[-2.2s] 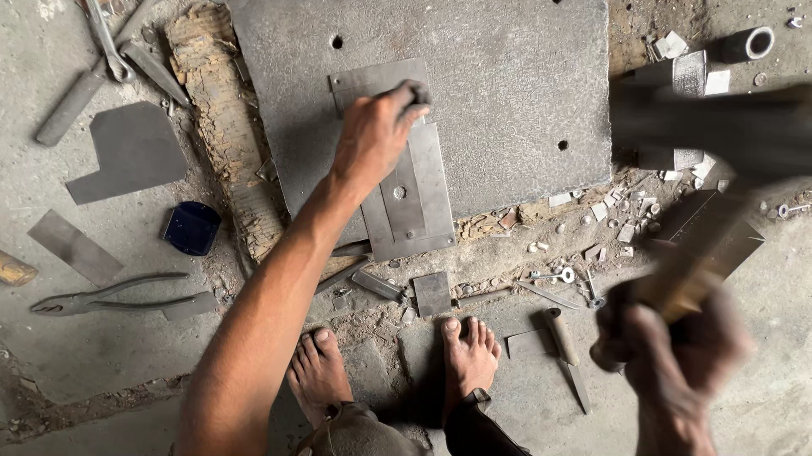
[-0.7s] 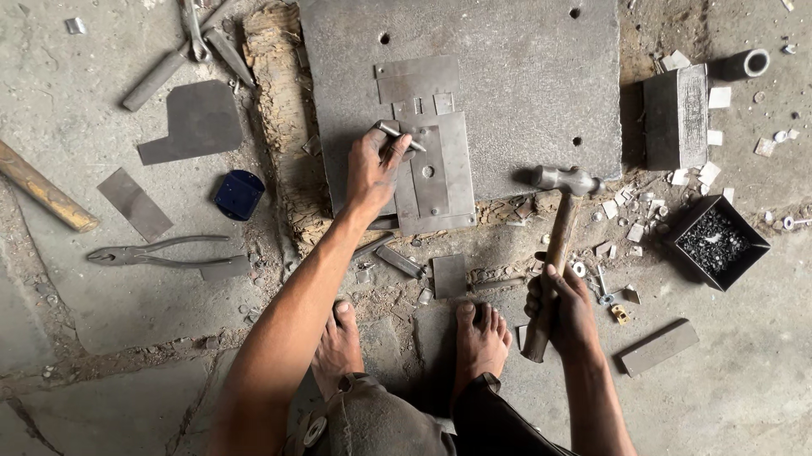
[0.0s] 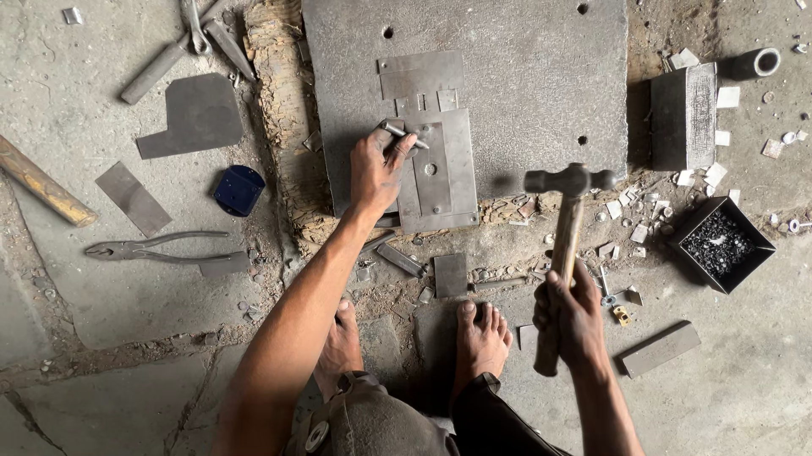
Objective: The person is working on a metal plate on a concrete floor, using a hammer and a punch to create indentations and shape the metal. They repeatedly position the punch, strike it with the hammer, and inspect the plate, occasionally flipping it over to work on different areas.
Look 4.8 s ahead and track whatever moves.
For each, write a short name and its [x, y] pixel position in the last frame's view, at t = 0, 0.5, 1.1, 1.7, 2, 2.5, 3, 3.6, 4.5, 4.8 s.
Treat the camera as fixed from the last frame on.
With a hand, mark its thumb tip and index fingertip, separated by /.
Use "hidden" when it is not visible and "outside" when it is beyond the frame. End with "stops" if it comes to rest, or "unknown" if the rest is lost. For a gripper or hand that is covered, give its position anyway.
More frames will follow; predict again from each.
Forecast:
ball-peen hammer with wooden handle: [566, 241] [741, 286] [562, 253] [565, 265] [700, 300] [539, 288] [527, 284] stops
short steel punch: [406, 136] [432, 136] [411, 175] [411, 176] [435, 185] [408, 244] [420, 312] [413, 297] stops
left hand: [413, 136]/[413, 135] [440, 146]/[435, 132] [419, 174]/[420, 171] [418, 176]/[417, 174] [438, 186]/[434, 178] [418, 249]/[413, 241] [397, 314]/[413, 301] [406, 228]/[391, 221] [420, 273]/[427, 267] [424, 357]/[419, 360]
right hand: [550, 274]/[546, 261] [639, 260]/[631, 262] [551, 295]/[559, 271] [553, 312]/[567, 281] [607, 333]/[619, 299] [527, 310]/[520, 299] [535, 319]/[540, 307] [490, 267]/[491, 254] [509, 265]/[508, 254] [499, 277]/[499, 269]

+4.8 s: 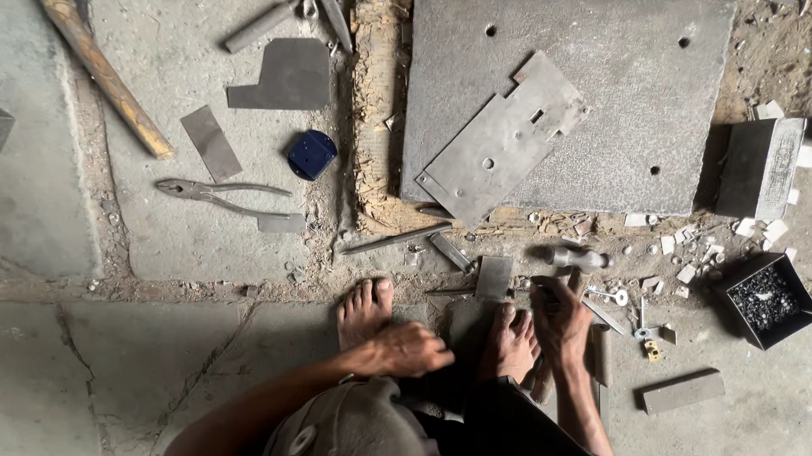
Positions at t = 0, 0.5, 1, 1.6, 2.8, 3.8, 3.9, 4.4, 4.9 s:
notched metal plate with holes: [501, 139] [501, 139] [501, 139] [501, 139] [528, 157] [520, 167] stops
long pointed steel punch: hidden hidden hidden [265, 281] [489, 220] [402, 201] [401, 199] [383, 164] [462, 106]
left hand: [442, 354]/[437, 355] [398, 253]/[398, 226] [406, 291]/[403, 274] [278, 291]/[273, 295] [497, 238]/[490, 254] [437, 225]/[435, 223] [435, 224]/[433, 222] [410, 187]/[416, 175] [481, 134]/[479, 125]
right hand: [534, 290]/[534, 283] [490, 309]/[494, 300] [504, 309]/[509, 298] [500, 309]/[497, 293] [547, 213]/[532, 205] [516, 246]/[507, 252] [514, 245]/[504, 251] [506, 244]/[496, 251] [518, 264]/[522, 245]

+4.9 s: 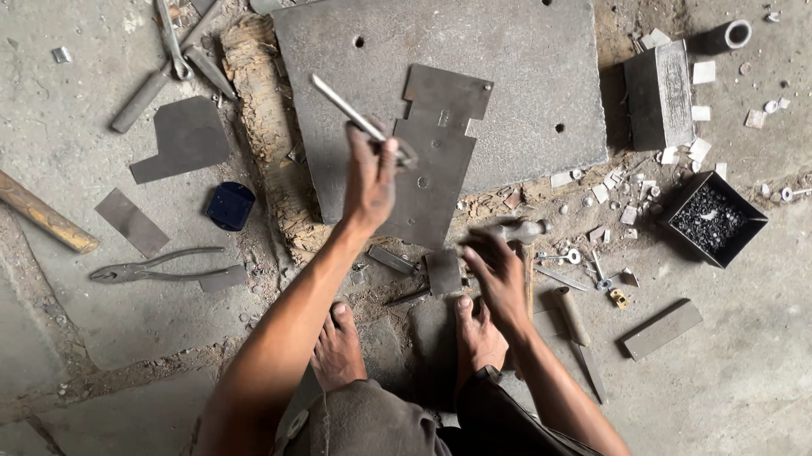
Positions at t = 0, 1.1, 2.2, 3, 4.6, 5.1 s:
ball-peen hammer with wooden handle: [527, 276] [527, 276] [527, 276] [603, 254] [558, 194] [558, 213]
long pointed steel punch: [359, 118] [376, 187] [389, 132] [454, 143] stops
left hand: [385, 139]/[382, 131] [381, 208]/[377, 221] [417, 148]/[411, 131] [433, 152]/[473, 129] [440, 149]/[463, 120] [437, 148]/[458, 122]
right hand: [464, 252]/[466, 232] [455, 242]/[449, 237] [453, 241]/[446, 243] [575, 305]/[589, 276] [598, 256]/[608, 240] [567, 261]/[575, 255]

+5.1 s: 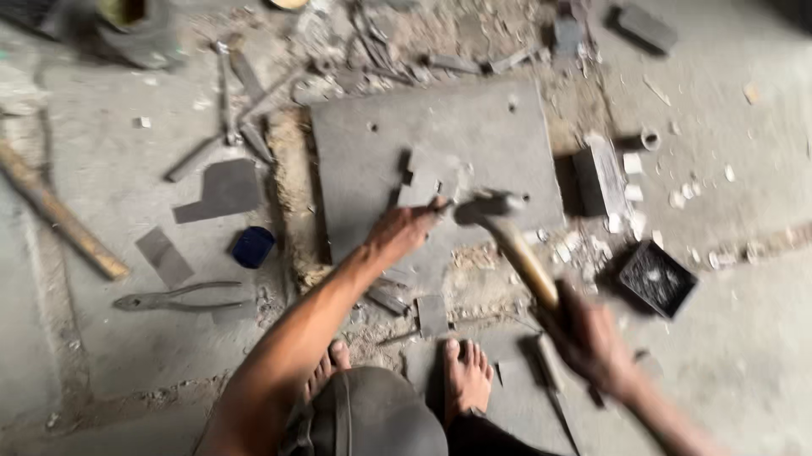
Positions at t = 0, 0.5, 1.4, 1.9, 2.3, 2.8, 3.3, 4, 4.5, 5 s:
ball-peen hammer with wooden handle: [527, 263] [512, 323] [507, 318] [507, 318] [507, 318] [507, 318] [507, 318] [638, 272] [621, 266] [782, 276]
notched metal plate with holes: [426, 209] [377, 212] [410, 208] [411, 193] stops
long pointed steel punch: [440, 208] [373, 204] [379, 254] [378, 239] [360, 203] [368, 206] [428, 215] stops
left hand: [429, 211]/[446, 192] [373, 209]/[374, 197] [394, 273]/[388, 278] [389, 256]/[382, 263] [377, 208]/[373, 202] [390, 213]/[385, 206] [422, 217]/[421, 222] [423, 211]/[440, 196] [423, 209]/[439, 190] [422, 216]/[431, 203]
right hand: [537, 306]/[545, 303] [504, 342]/[508, 342] [455, 268]/[451, 271] [451, 256]/[448, 253] [451, 255]/[450, 251] [449, 258]/[448, 255] [476, 282]/[482, 270] [598, 334]/[609, 294] [588, 319]/[600, 269] [625, 332]/[616, 314]

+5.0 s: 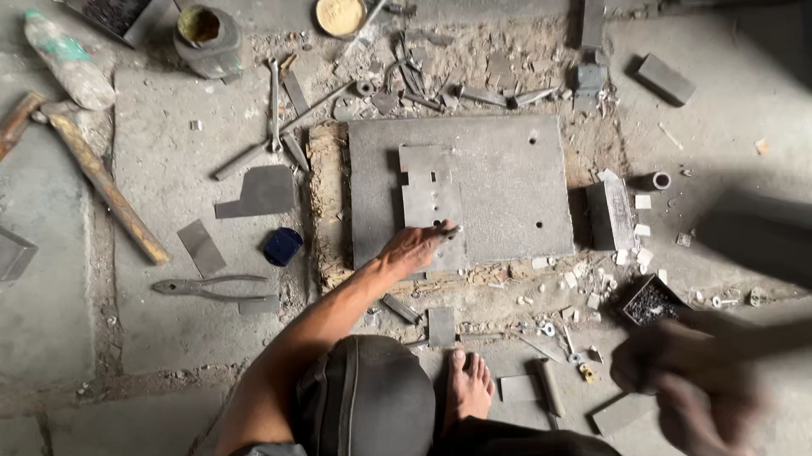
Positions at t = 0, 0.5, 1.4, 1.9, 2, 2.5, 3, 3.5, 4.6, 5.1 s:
ball-peen hammer with wooden handle: [768, 317] [737, 388] [498, 352] stops
notched metal plate with holes: [431, 206] [431, 206] [431, 206] [379, 206] [377, 206] [398, 247] [397, 224] stops
long pointed steel punch: [447, 232] [449, 231] [455, 305] [433, 245] [444, 240] [486, 233] [487, 223] [324, 237] [382, 219] [381, 221]
left hand: [441, 233]/[450, 222] [434, 237]/[452, 218] [403, 269]/[406, 266] [365, 260]/[346, 242] [358, 259]/[343, 242] [334, 233]/[336, 222] [351, 214]/[346, 196] [347, 249]/[332, 241] [396, 223]/[367, 198] [395, 223]/[362, 197]
right hand: [623, 356]/[617, 339] [613, 350]/[616, 308] [475, 327]/[477, 302] [437, 258]/[437, 236] [443, 252]/[444, 236] [476, 237]/[473, 227] [471, 233]/[474, 223] [461, 236]/[466, 223] [457, 248]/[463, 236] [458, 249]/[462, 240]

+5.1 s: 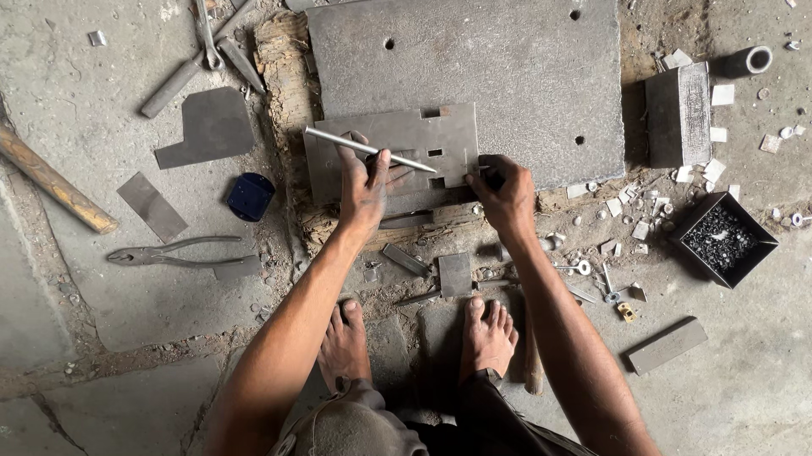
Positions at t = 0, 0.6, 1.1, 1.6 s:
ball-peen hammer with wooden handle: [530, 319] [530, 319] [538, 298] outside
long pointed steel punch: [370, 149] [465, 151] stops
left hand: [388, 150]/[344, 119] [443, 154]/[468, 136] [451, 161]/[482, 142] [453, 155]/[483, 140]
right hand: [470, 177]/[476, 164] [471, 177]/[478, 162] [520, 322]/[541, 297] [656, 325]/[684, 275]

